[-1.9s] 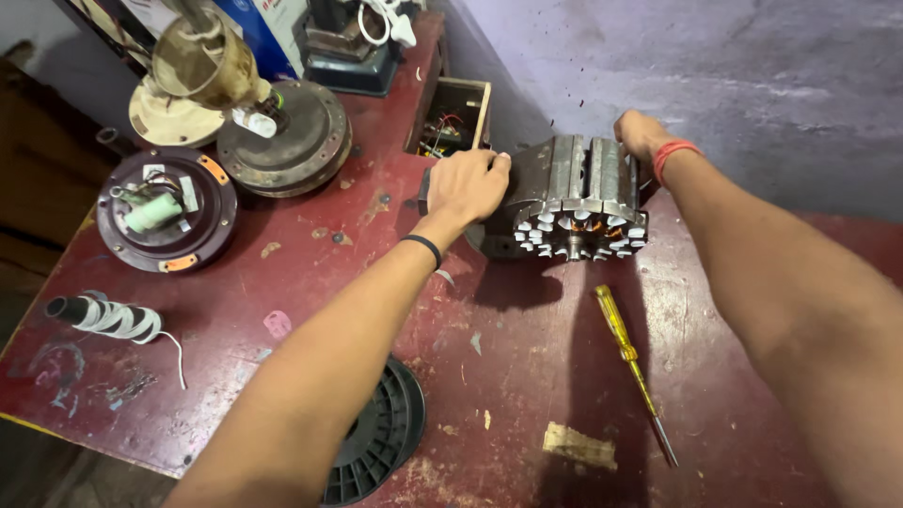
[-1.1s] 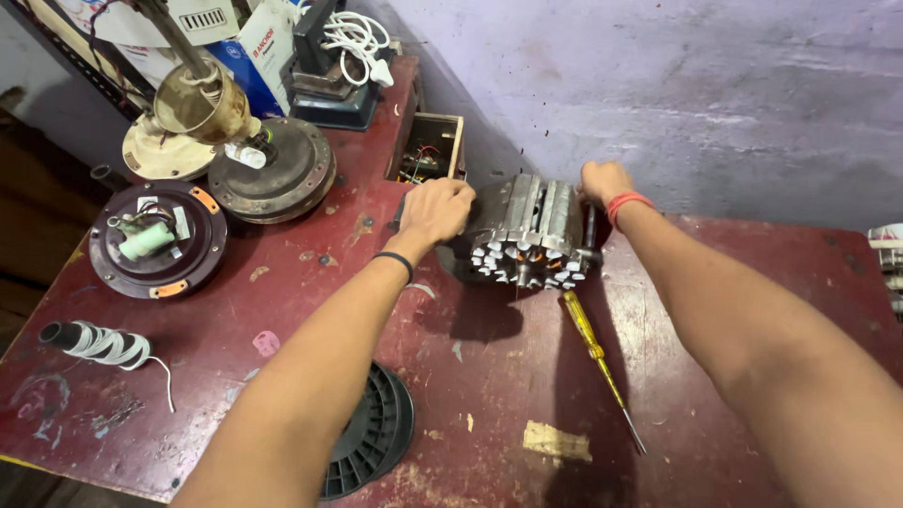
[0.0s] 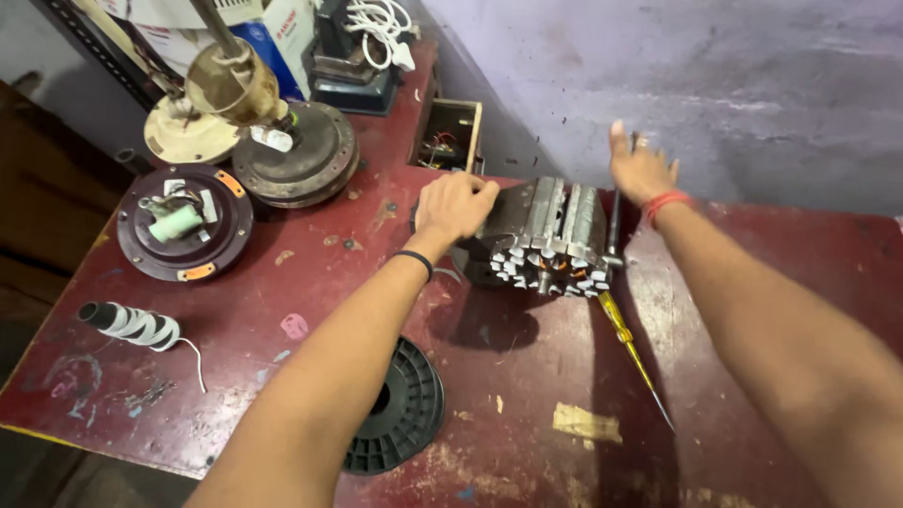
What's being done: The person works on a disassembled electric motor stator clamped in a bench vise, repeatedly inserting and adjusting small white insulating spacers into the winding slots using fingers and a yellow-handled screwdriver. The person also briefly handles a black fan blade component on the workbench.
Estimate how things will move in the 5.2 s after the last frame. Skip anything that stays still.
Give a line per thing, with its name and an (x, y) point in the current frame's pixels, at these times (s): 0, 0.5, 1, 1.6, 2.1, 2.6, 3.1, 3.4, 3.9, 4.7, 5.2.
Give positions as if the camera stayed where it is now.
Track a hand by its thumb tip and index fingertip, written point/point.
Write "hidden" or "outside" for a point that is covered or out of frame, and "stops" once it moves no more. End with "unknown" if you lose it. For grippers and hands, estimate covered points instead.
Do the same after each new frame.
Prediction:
yellow-handled screwdriver: (632, 353) (632, 353) (632, 353) (626, 302) (637, 399) (640, 410) (642, 421) stops
steel vise handle bar: (618, 205) (616, 222) (612, 229) (628, 241) stops
left hand: (493, 188)/(487, 196) (494, 186)/(485, 191) (492, 188)/(484, 193) (490, 181)/(485, 189) (486, 188)/(481, 199) (549, 241)/(548, 205) (569, 273)/(571, 237) (571, 277)/(575, 242) (522, 230)/(518, 231) (531, 325)/(536, 359) (551, 252)/(545, 294)
right hand: (615, 124)/(639, 127) (583, 146)/(624, 137) (607, 148)/(626, 153) (606, 297)/(619, 270) (611, 374)/(626, 342) (539, 322)/(560, 308) (544, 373)/(529, 353) (547, 438)/(533, 419) (617, 342)/(611, 313) (563, 301)/(568, 291) (570, 288)/(565, 252)

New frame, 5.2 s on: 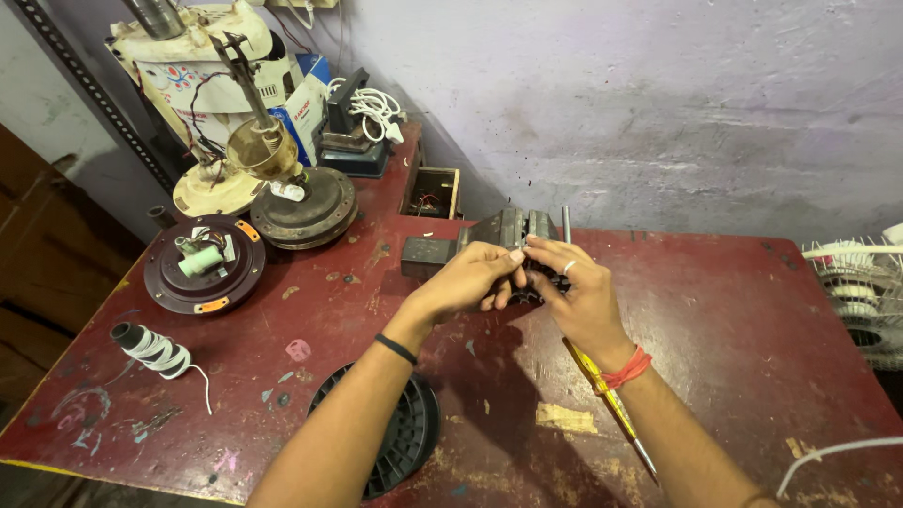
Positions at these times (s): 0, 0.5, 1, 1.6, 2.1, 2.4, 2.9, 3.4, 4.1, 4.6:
left hand: (518, 254)/(517, 286) (501, 265)/(506, 292) (501, 276)/(505, 300) (499, 302)/(504, 320) (504, 330)/(511, 343) (507, 345)/(511, 359) (511, 391)/(489, 381) (504, 269)/(506, 230) (511, 276)/(520, 237) (510, 272)/(512, 236)
right hand: (533, 275)/(526, 247) (522, 272)/(516, 242) (521, 279)/(514, 253) (523, 285)/(512, 257) (531, 287)/(518, 252) (588, 279)/(587, 259) (543, 294)/(571, 230) (519, 274)/(538, 221) (523, 275)/(545, 243) (561, 284)/(585, 259)

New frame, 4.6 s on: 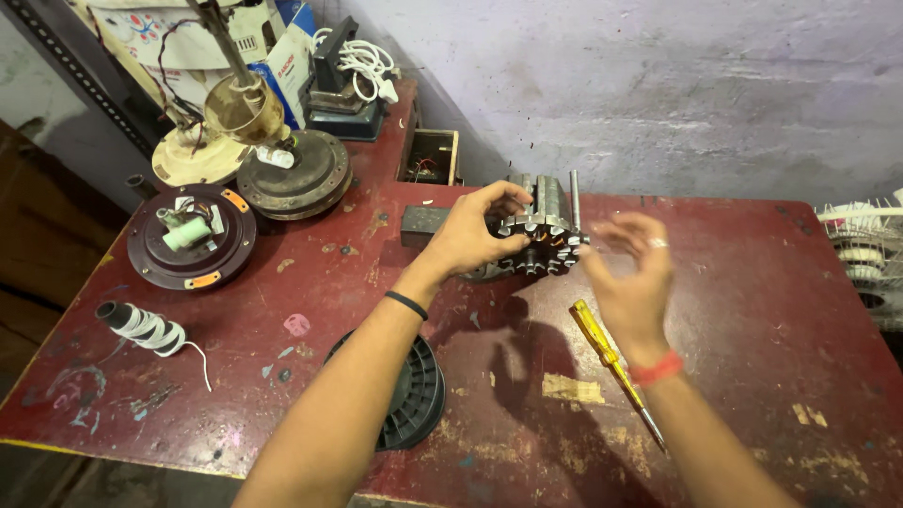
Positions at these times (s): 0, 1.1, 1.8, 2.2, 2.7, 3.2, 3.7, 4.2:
yellow-handled screwdriver: (617, 370) (665, 275) (645, 271) (644, 275) (626, 301) (615, 296) (589, 305) (615, 307)
right hand: (580, 255)/(607, 228) (599, 261)/(605, 248) (588, 253)/(592, 247) (586, 253)/(591, 252) (580, 264)/(585, 262) (569, 262)/(575, 259) (550, 272)/(558, 267) (568, 273)/(573, 270)

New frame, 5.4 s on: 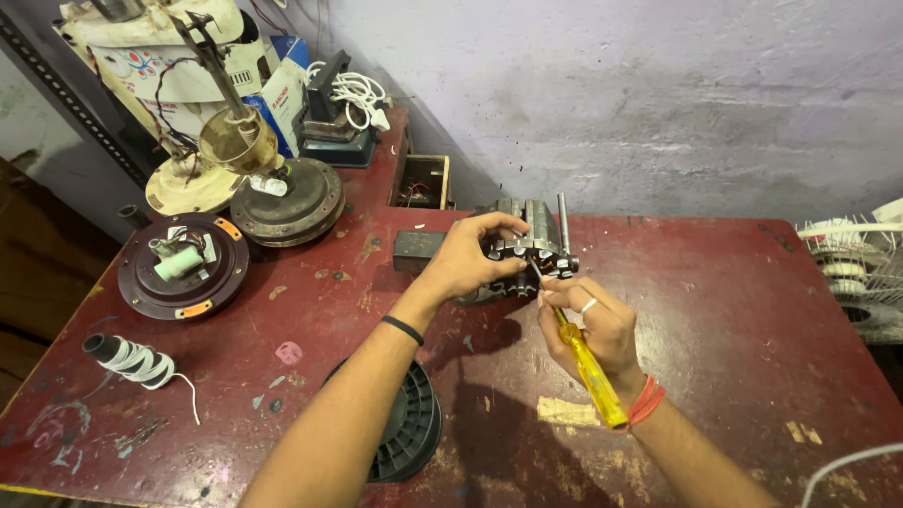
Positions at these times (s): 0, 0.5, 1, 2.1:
yellow-handled screwdriver: (571, 336) (574, 339) (580, 337) (759, 187)
right hand: (544, 298)/(547, 295) (545, 300)/(549, 298) (548, 298)/(553, 296) (771, 166)/(735, 167)

